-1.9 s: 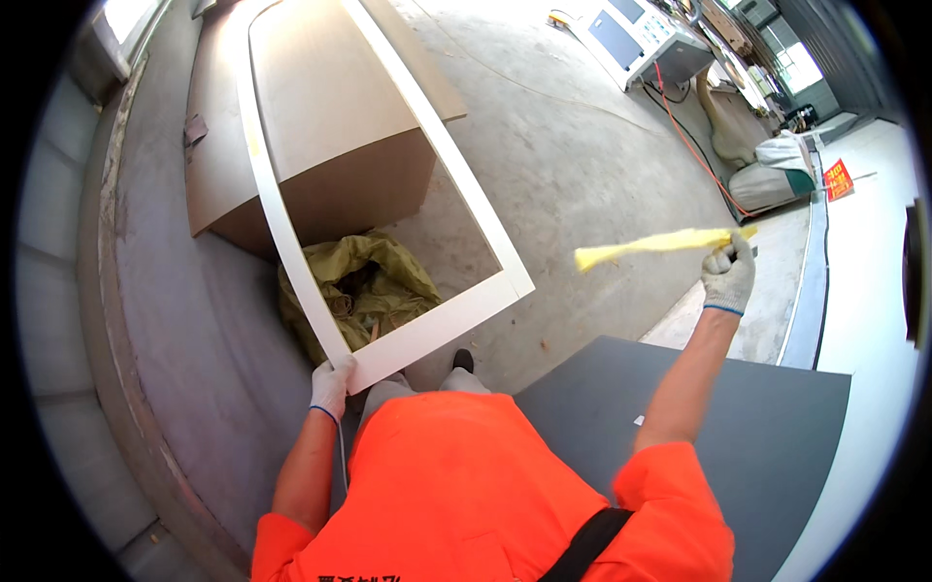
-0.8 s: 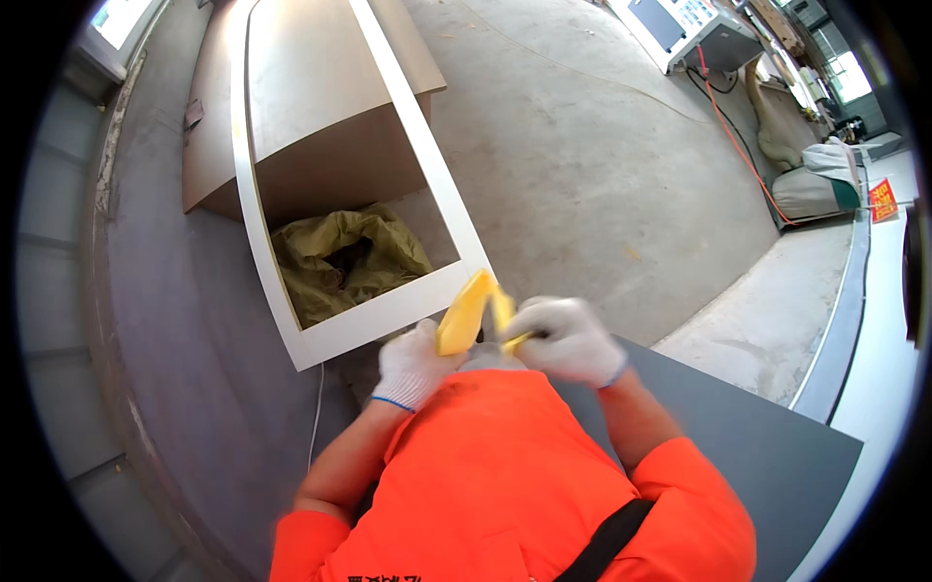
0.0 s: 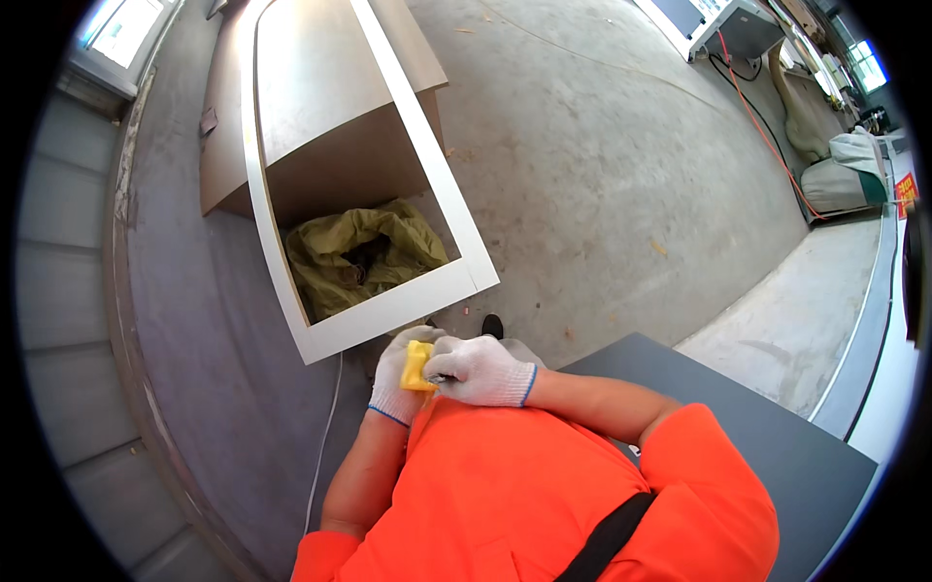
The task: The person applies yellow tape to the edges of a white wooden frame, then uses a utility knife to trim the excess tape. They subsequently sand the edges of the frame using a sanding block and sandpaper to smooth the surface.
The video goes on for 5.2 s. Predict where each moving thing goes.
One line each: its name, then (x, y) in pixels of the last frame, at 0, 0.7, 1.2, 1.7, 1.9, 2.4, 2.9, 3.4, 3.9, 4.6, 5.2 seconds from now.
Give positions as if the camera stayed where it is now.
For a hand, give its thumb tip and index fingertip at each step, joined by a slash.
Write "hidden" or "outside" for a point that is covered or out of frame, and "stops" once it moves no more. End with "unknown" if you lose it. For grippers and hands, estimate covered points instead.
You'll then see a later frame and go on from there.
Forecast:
yellow tape strip: (418, 365) (418, 368) (399, 364) (362, 332) (355, 271) (340, 281) hidden hidden hidden hidden hidden
white arched wooden frame: (256, 178) (256, 178) (256, 178) (256, 178) (256, 178) (251, 186) (265, 163) (316, 138) (293, 103) (364, 78) (417, 84)
short white board with yellow tape: (393, 308) (393, 308) (393, 308) (393, 308) (393, 308) (396, 314) (423, 306) (539, 287) (426, 351) (454, 336) (458, 312)
small dark knife blade: (444, 378) hidden hidden hidden (371, 265) (440, 223) (491, 194) (607, 112) hidden hidden hidden
left hand: (414, 333)/(427, 333) (430, 386)/(427, 347) (396, 372)/(385, 331) (316, 337)/(337, 319) (318, 368)/(320, 358) (319, 349)/(312, 340) (325, 324)/(319, 314) (427, 311)/(425, 300) (204, 172)/(251, 116) (278, 296)/(276, 260) (306, 254)/(325, 260)
right hand: (440, 390)/(434, 373) (419, 378)/(423, 377) (408, 387)/(399, 353) (365, 336)/(361, 313) (355, 277)/(363, 258) (368, 214)/(372, 211) (478, 202)/(487, 210) (582, 130)/(590, 131) (386, 177)/(407, 172) (502, 240)/(519, 246) (519, 221)/(533, 222)

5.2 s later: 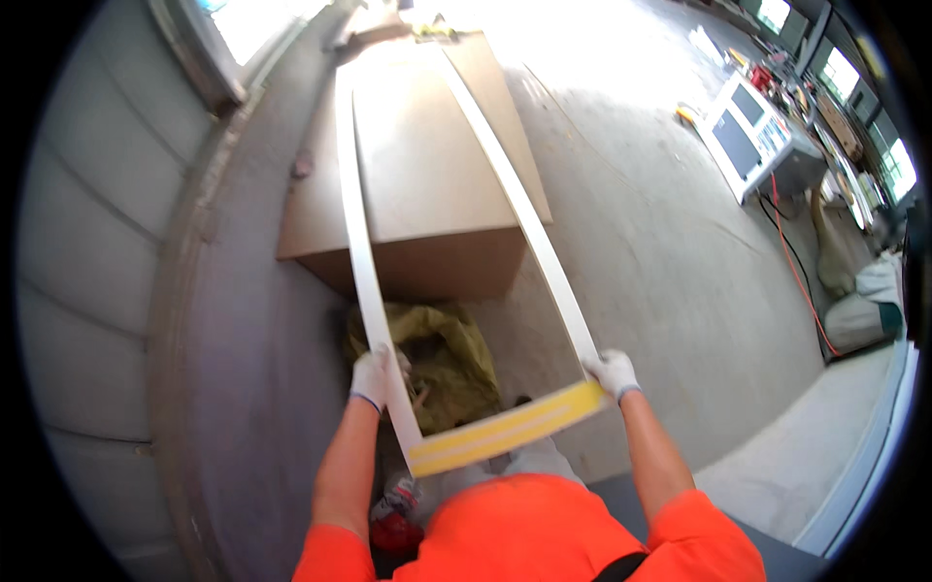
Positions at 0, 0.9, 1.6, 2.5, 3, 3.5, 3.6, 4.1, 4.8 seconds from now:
white arched wooden frame: (524, 215) (544, 252) (543, 262) (544, 258) (542, 256) (540, 255) (544, 253) (539, 247) (564, 287)
short white board with yellow tape: (510, 431) (495, 416) (535, 407) (532, 408) (531, 409) (530, 409) (534, 408) (516, 412) (512, 405)
small dark knife blade: hidden (580, 415) (576, 406) (577, 404) (572, 405) (568, 403) (555, 405) (509, 426) (431, 455)
left hand: (380, 344)/(397, 354) (577, 418)/(565, 368) (578, 409)/(559, 373) (578, 408)/(559, 377) (572, 405)/(556, 377) (572, 405)/(556, 378) (576, 405)/(559, 376) (504, 398)/(487, 364) (421, 451)/(439, 409)
right hand: (584, 362)/(594, 363) (585, 419)/(589, 412) (573, 414)/(584, 402) (575, 412)/(585, 401) (571, 409)/(576, 406) (565, 404)/(566, 401) (559, 412)/(559, 414) (527, 438)/(530, 440) (431, 460)/(434, 453)

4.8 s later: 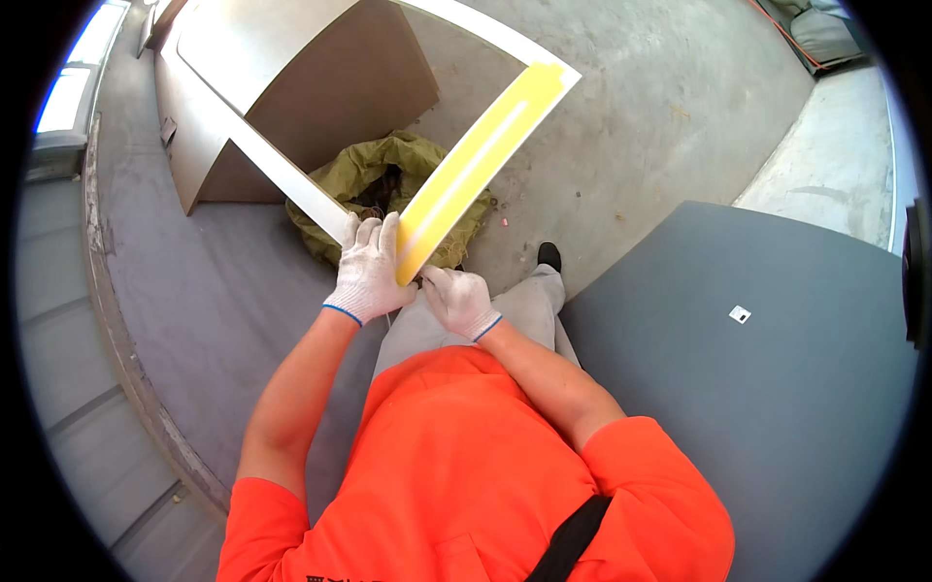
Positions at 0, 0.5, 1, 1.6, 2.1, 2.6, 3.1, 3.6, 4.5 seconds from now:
white arched wooden frame: (451, 12) (458, 12) (455, 13) (458, 10) outside outside outside outside outside
small dark knife blade: (422, 278) (419, 275) (422, 275) hidden hidden (441, 239) (404, 258) (411, 262) (420, 280)
left hand: (408, 280)/(392, 215) (412, 277)/(392, 211) (411, 277)/(392, 213) (410, 279)/(393, 217) (395, 277)/(336, 238) (402, 284)/(406, 266) (416, 272)/(417, 257) stops
right hand: (427, 284)/(425, 273) (423, 280)/(426, 272) (420, 279)/(426, 275) (440, 273)/(448, 274) (469, 264)/(474, 262) (433, 248)/(444, 237) (404, 268)/(412, 253) (408, 267)/(420, 254) (420, 295)/(433, 278)

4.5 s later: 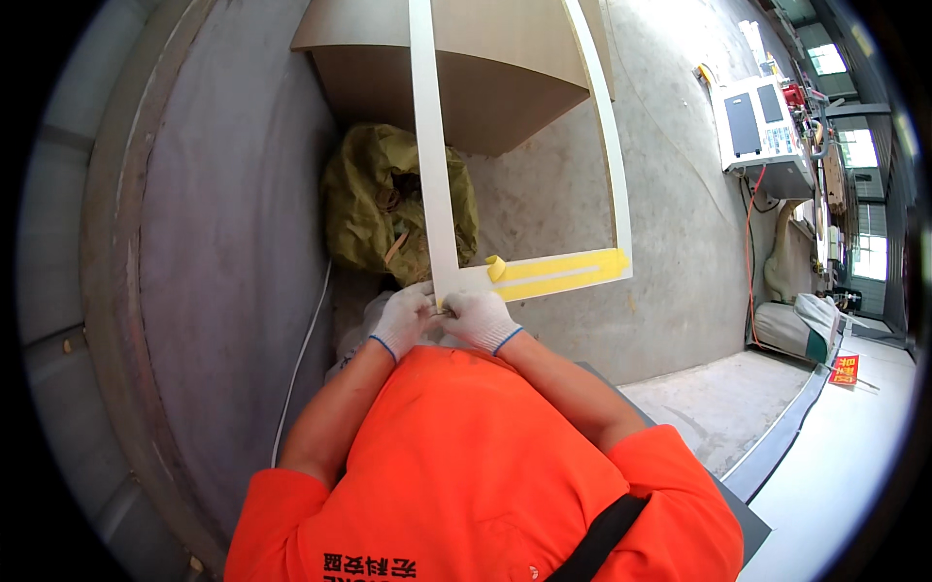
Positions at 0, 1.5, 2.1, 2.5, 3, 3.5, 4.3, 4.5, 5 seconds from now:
small dark knife blade: (444, 307) (454, 300) (449, 298) (456, 298) (458, 304) (446, 301) (471, 302) (465, 301) (475, 303)
right hand: (438, 318)/(452, 312) (447, 305)/(457, 306) (442, 309)/(454, 307) (445, 307)/(456, 306) (447, 309)/(459, 310) (440, 307)/(454, 308) (459, 310)/(465, 316) (449, 308)/(460, 311) (462, 308)/(470, 310)

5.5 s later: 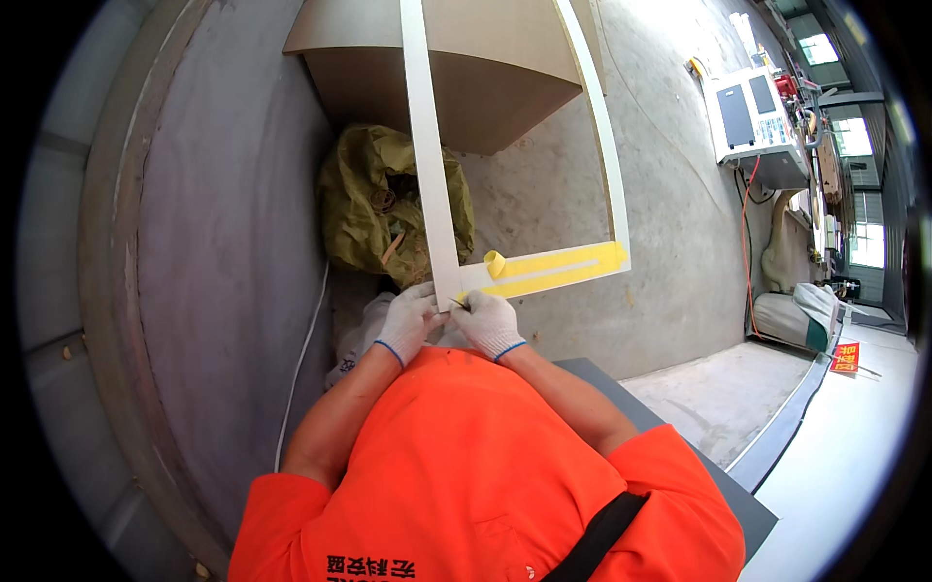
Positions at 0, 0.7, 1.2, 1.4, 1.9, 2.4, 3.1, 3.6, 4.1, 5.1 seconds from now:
white arched wooden frame: (591, 80) (589, 82) (606, 87) (617, 90) (627, 101) (607, 86) (619, 91) (457, 18) stops
short white board with yellow tape: (546, 271) (555, 270) (564, 269) (578, 269) (588, 262) (652, 244) (680, 237) (684, 249) (708, 256) (642, 127)
small dark knife blade: (460, 303) (509, 290) (499, 292) (542, 292) hidden hidden hidden hidden hidden (718, 196)
left hand: (437, 300)/(449, 284) (435, 291)/(435, 280) (487, 290)/(497, 279) (519, 284)/(520, 283) (606, 264)/(589, 242) (733, 260)/(703, 257) (624, 240)/(608, 232) (491, 274)/(485, 276) (597, 290)/(588, 267) (647, 150)/(640, 151)
right hand: (450, 309)/(469, 312) (493, 304)/(505, 313) (489, 307)/(491, 313) (530, 308)/(531, 314) (601, 282)/(620, 267) (597, 257)/(604, 247) (630, 245)/(629, 251) (668, 245)/(662, 250) (661, 295)/(652, 285) (726, 197)/(721, 193)

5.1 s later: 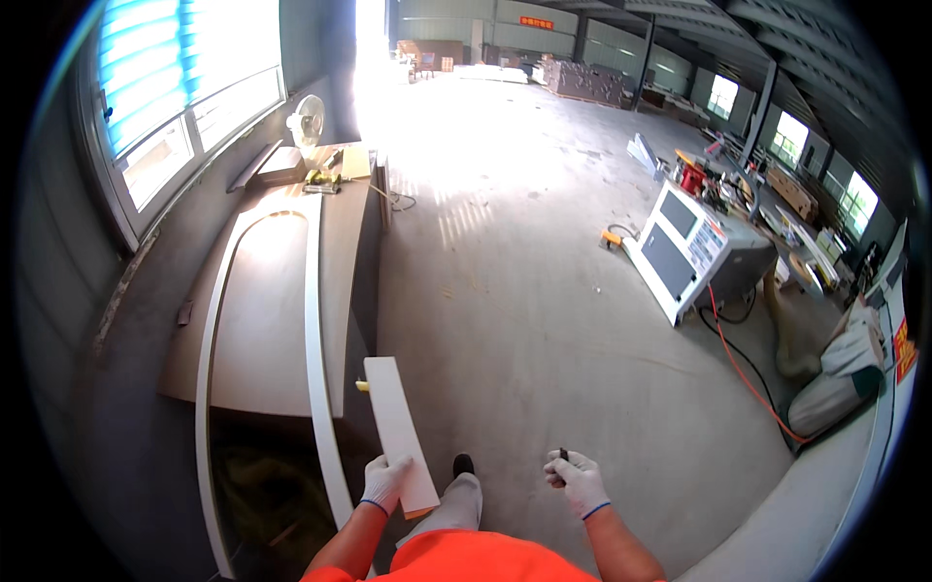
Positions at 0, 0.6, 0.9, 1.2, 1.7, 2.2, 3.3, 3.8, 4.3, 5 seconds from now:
short white board with yellow tape: (399, 434) (404, 273) (376, 233) (348, 229) (335, 199) (326, 179) (385, 156) hidden hidden hidden
small dark knife blade: (562, 455) (505, 295) (490, 255) (480, 228) (406, 170) (326, 151) (328, 145) (328, 145) (328, 145) hidden
reddish-brown sandpaper piece: hidden hidden hidden hidden (341, 138) (341, 138) (341, 138) (341, 138) (340, 141) (373, 173)
left hand: (407, 458)/(408, 459) (409, 290)/(410, 296) (384, 243)/(384, 249) (359, 236)/(359, 241) (342, 206)/(342, 213) (337, 179)/(337, 185) (349, 200)/(352, 206) (375, 233)/(377, 235) (429, 265)/(434, 264) (443, 80)/(434, 82)
right hand: (557, 462)/(552, 458) (577, 435)/(582, 437) (563, 344)/(566, 348) (482, 229)/(481, 230) (399, 170)/(396, 170) (333, 151)/(331, 145) (386, 154)/(389, 151) (333, 171)/(330, 173) (343, 147)/(346, 150) (360, 208)/(360, 216)

